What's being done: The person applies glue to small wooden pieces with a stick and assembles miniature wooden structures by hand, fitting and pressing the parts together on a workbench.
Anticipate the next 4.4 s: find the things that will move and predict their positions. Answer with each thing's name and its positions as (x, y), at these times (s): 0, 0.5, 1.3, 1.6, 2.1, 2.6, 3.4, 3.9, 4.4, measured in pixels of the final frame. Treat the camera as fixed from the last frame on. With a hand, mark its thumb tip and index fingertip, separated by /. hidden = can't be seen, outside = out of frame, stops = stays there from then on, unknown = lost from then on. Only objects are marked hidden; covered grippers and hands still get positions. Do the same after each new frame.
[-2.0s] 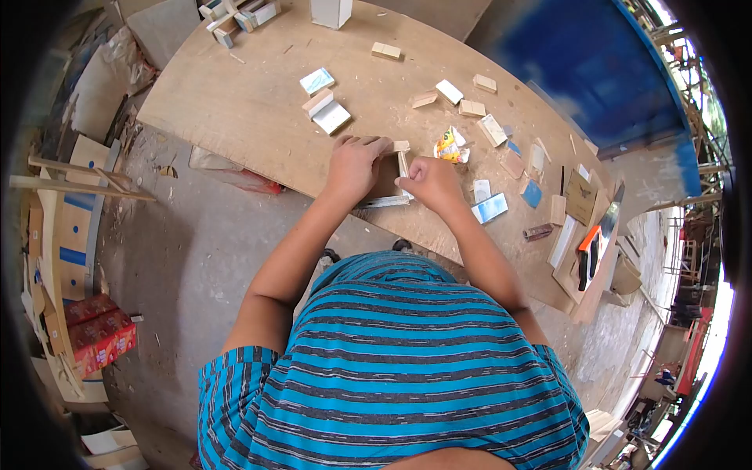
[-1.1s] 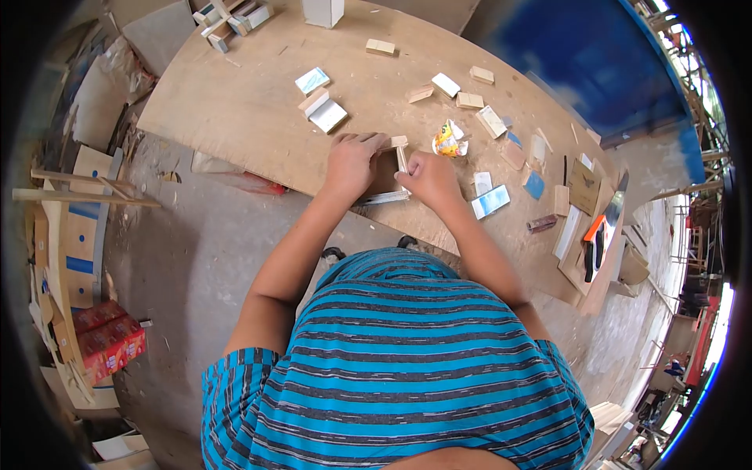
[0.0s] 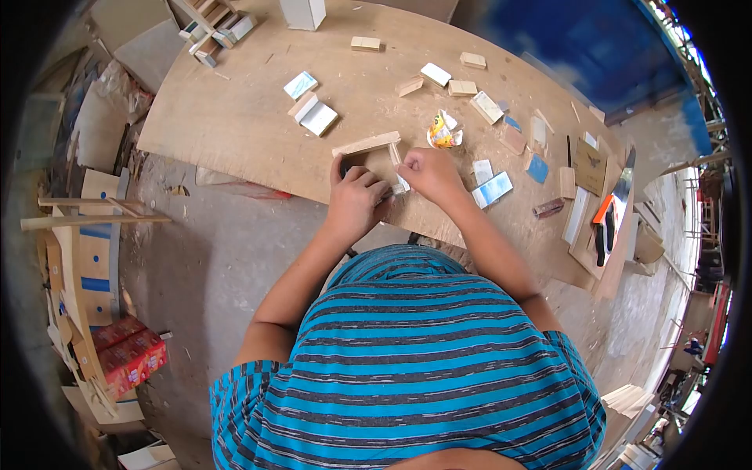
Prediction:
left hand: (388, 201)/(385, 190) (388, 201)/(385, 189) (377, 148)/(386, 133) (376, 149)/(384, 133) (373, 150)/(384, 134) (354, 136)/(359, 112) (349, 217)/(329, 151) stops

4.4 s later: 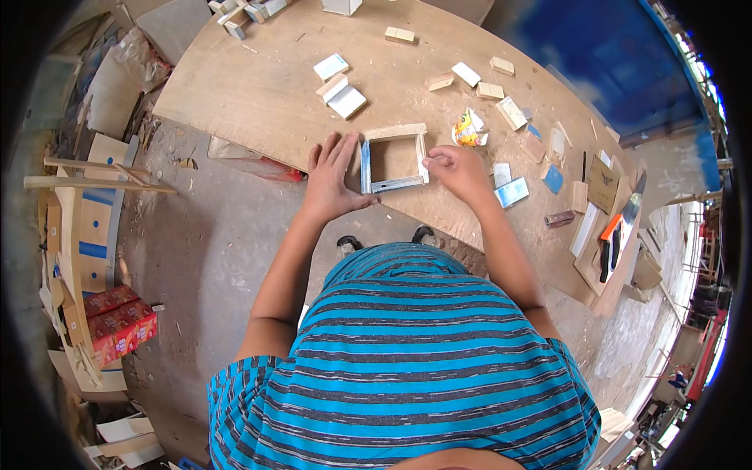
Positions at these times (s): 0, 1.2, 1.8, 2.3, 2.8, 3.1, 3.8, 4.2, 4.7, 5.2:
blue and white wooden block: (365, 166) (365, 168) (361, 149) (362, 147) (353, 145) (334, 145) (417, 181) (534, 225) (542, 220) (542, 220)
blue and white wooden block: (511, 193) (511, 193) (511, 193) (511, 193) (511, 193) (511, 193) (511, 193) (511, 193) (499, 199) (530, 179)
white wooden block: (502, 174) (502, 174) (502, 174) (502, 174) (502, 174) (502, 174) (502, 174) (502, 174) (502, 174) (528, 158)
three-sided wooden frame: (421, 154) (409, 137) (385, 151) (386, 151) (386, 150) (385, 150) (417, 155) stops
left hand: (370, 201)/(355, 133) (361, 197)/(367, 143) (361, 158)/(345, 135) (364, 155)/(351, 137) (355, 152)/(344, 133) (326, 145)/(324, 128) (400, 187)/(401, 168) (440, 233)/(447, 217) (466, 237)/(473, 227) (482, 209)/(492, 186)
right hand: (425, 166)/(433, 157) (404, 180)/(400, 164) (387, 155)/(379, 125) (389, 180)/(384, 133) (389, 183)/(384, 132) (389, 183)/(384, 132) (424, 209)/(421, 177) (535, 222)/(531, 215) (504, 184)/(519, 179) (527, 167)/(538, 142)

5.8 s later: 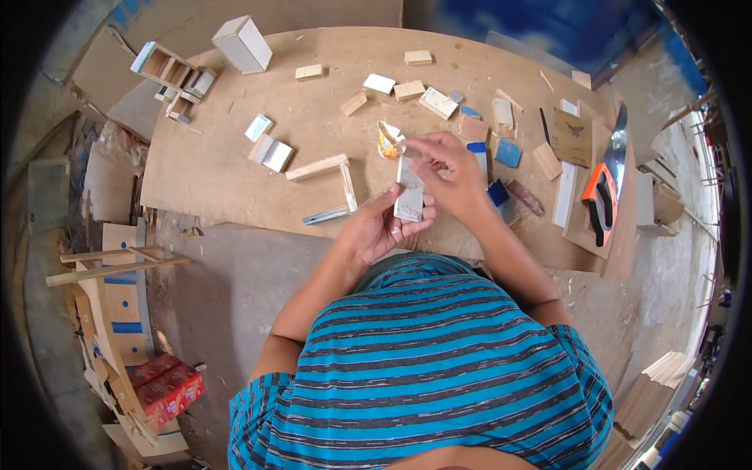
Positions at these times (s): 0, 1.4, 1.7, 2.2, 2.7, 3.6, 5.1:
white wooden block: (410, 189) (522, 216) (463, 217) (442, 207) (439, 215) (441, 191) (451, 239)
reddish-brown sandpaper strip: (525, 197) (475, 214) (437, 221) (433, 220) (431, 210) stops
left hand: (393, 183)/(419, 185) (473, 226)/(467, 220) (433, 221)/(425, 199) (422, 243)/(429, 226) (421, 239)/(429, 224) (420, 239)/(428, 224) (424, 259)/(423, 217)
right hand: (412, 163)/(410, 139) (525, 217)/(526, 206) (460, 219)/(464, 207) (438, 211)/(443, 198) (436, 216)/(440, 207) (438, 194)/(439, 185) (457, 231)/(455, 216)

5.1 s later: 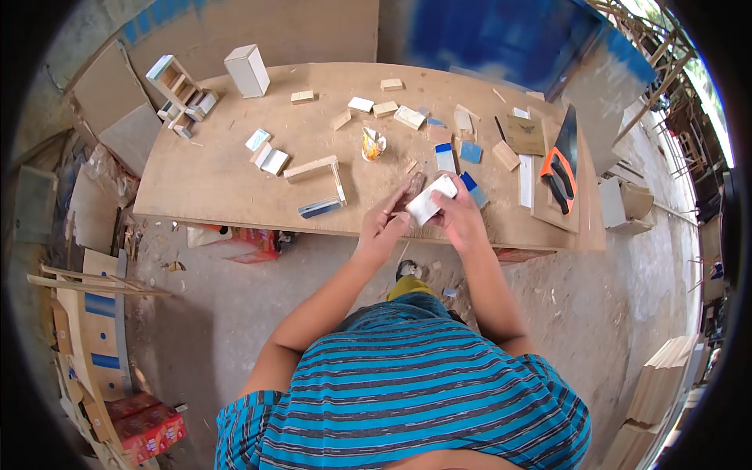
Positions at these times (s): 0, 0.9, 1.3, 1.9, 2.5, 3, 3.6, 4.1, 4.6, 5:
white wooden block: (431, 200) (380, 192) (372, 170) (372, 169) (372, 172) (375, 174) (364, 157) (369, 147) (358, 143) (350, 141)
glue-coated wooden stick: (369, 137) (369, 137) (369, 137) (371, 141) (371, 143) (382, 150) (403, 123) (395, 128) (389, 130) (390, 132)
left hand: (411, 218)/(405, 187) (378, 202)/(380, 197) (355, 179)/(358, 170) (354, 175)/(357, 169) (355, 180)/(359, 171) (361, 182)/(363, 176) (361, 165)/(365, 161) (365, 153)/(374, 150) (356, 146)/(365, 145) (348, 143)/(359, 139)
right hand: (435, 189)/(432, 182) (396, 166)/(395, 140) (369, 138)/(370, 135) (377, 130)/(375, 133) (383, 140)/(381, 139) (388, 128)/(387, 138) (445, 96)/(431, 102) (442, 114)/(423, 119) (427, 134)/(415, 122) (430, 148)/(415, 132)

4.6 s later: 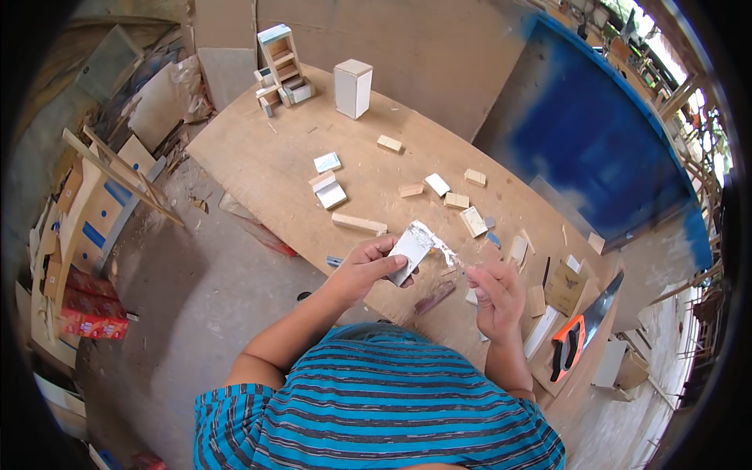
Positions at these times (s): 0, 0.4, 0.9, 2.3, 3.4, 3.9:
white wooden block: (409, 253) (403, 247) (388, 230) (416, 250) stops
glue-coated wooden stick: (444, 250) (444, 251) (457, 247) (440, 244) (468, 246) (455, 251)
left hand: (405, 257)/(415, 255) (399, 250)/(413, 247) (383, 234)/(393, 227) (409, 256)/(415, 253) (412, 257)/(422, 247) (408, 257)/(425, 245)
right hand: (473, 286)/(468, 269) (468, 294)/(462, 281) (486, 273)/(481, 262) (446, 238)/(439, 240) (513, 261)/(496, 250) (489, 282)/(481, 271)

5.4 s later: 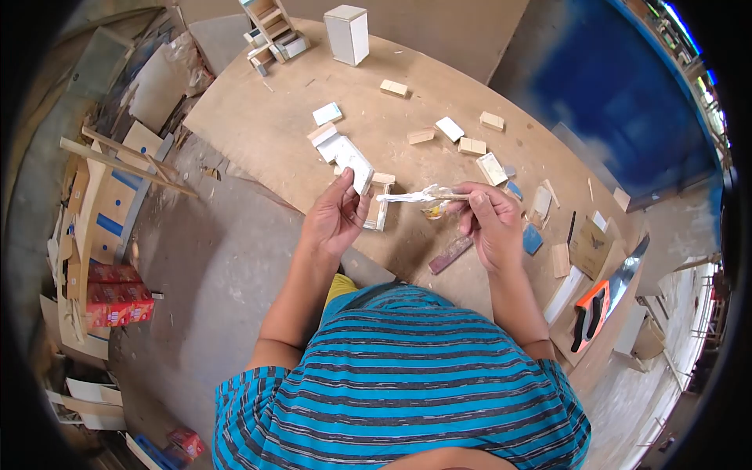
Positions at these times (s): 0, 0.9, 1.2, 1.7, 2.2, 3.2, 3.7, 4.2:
white wooden block: (354, 166) (380, 177) (364, 165) (383, 170) (390, 174) (391, 174) (409, 184) (395, 179)
glue-coated wooden stick: (424, 196) (442, 182) (438, 182) (428, 189) (438, 177) (453, 169) (430, 188) (452, 186)
left hand: (340, 169)/(355, 171) (366, 181)/(373, 185) (356, 169)/(369, 172) (365, 172)/(382, 178) (374, 176)/(389, 183) (371, 179)/(392, 180) (391, 190)/(407, 192) (376, 184)/(396, 187)
right hand: (474, 191)/(453, 187) (493, 172)/(477, 174) (474, 202)/(464, 188) (461, 202)/(458, 191) (471, 197)/(473, 192) (476, 193)/(478, 183) (460, 195)/(451, 184) (481, 199)/(474, 191)

